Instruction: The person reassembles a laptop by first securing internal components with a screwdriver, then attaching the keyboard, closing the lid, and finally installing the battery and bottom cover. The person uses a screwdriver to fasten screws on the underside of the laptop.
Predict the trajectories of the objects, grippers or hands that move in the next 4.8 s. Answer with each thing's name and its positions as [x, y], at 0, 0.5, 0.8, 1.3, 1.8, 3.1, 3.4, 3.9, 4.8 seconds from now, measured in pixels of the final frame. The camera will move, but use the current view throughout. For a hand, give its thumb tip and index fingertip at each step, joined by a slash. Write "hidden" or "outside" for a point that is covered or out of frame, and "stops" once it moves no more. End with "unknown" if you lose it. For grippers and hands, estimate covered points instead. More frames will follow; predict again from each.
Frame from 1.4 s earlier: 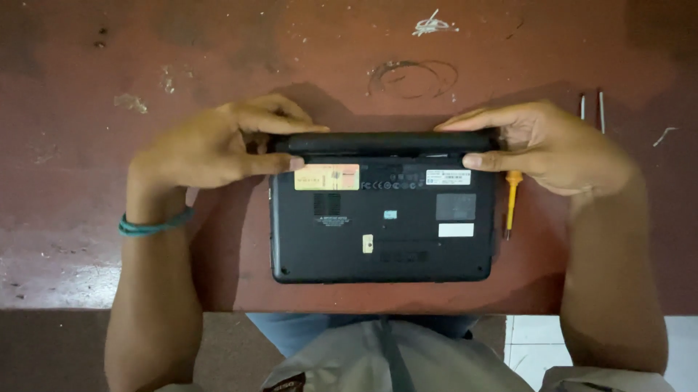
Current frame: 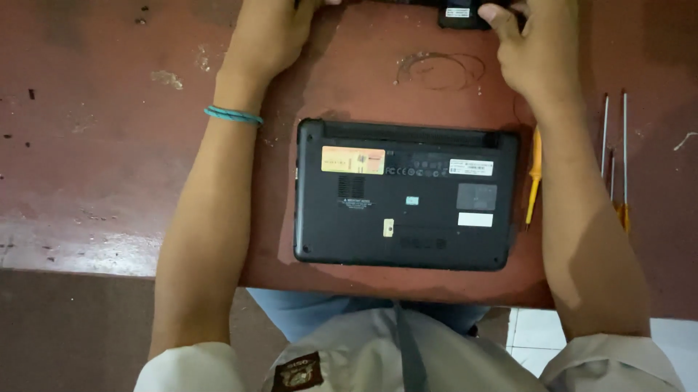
black laptop battery: [431, 5] [414, 1] stops
yellow screwdriver with red cap: [536, 174] [536, 174] [534, 159] [537, 163] [590, 165] [525, 207] [518, 213] [511, 228] [504, 218]
small black screw: hidden hidden hidden [142, 19] [144, 19] [399, 179] [397, 178] [398, 173] [399, 158]
right hand: [487, 8]/outside [586, 107]/[598, 84] [524, 160]/[539, 132] [526, 160]/[544, 132] [580, 156]/[591, 133] [566, 225]/[608, 185] [555, 235]/[619, 205] [520, 246]/[527, 204] [527, 247]/[559, 222]

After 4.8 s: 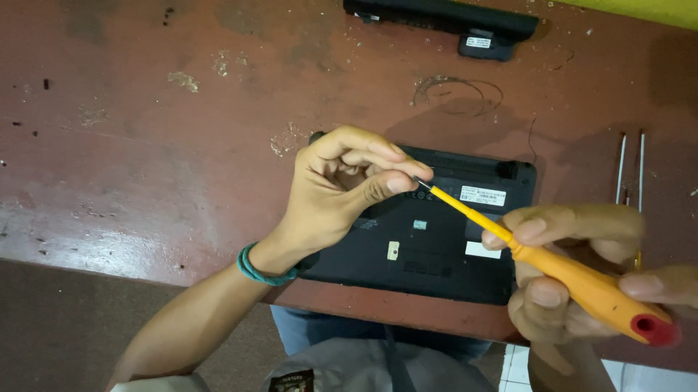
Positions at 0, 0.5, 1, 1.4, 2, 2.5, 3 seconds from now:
black laptop: [417, 221] [417, 221] [417, 221] [417, 221] [417, 221] [412, 233] [510, 214]
yellow screwdriver with red cap: [530, 255] [533, 257] [535, 261] [541, 265] [581, 222] [563, 168] outside
small black screw: [418, 180] [419, 180] [421, 182] [429, 192] [445, 185] [462, 200] [534, 269]
left hand: [407, 187]/[400, 159] [406, 186]/[397, 157] [412, 189]/[401, 157] [420, 195]/[412, 178] [356, 140]/[329, 104] [383, 187]/[313, 157] [459, 242]/[415, 138]
right hand: [550, 286]/[591, 265] [549, 284]/[535, 231] [547, 284]/[567, 242] [557, 292]/[567, 237] [578, 237]/[664, 206] [576, 176]/[568, 146] outside

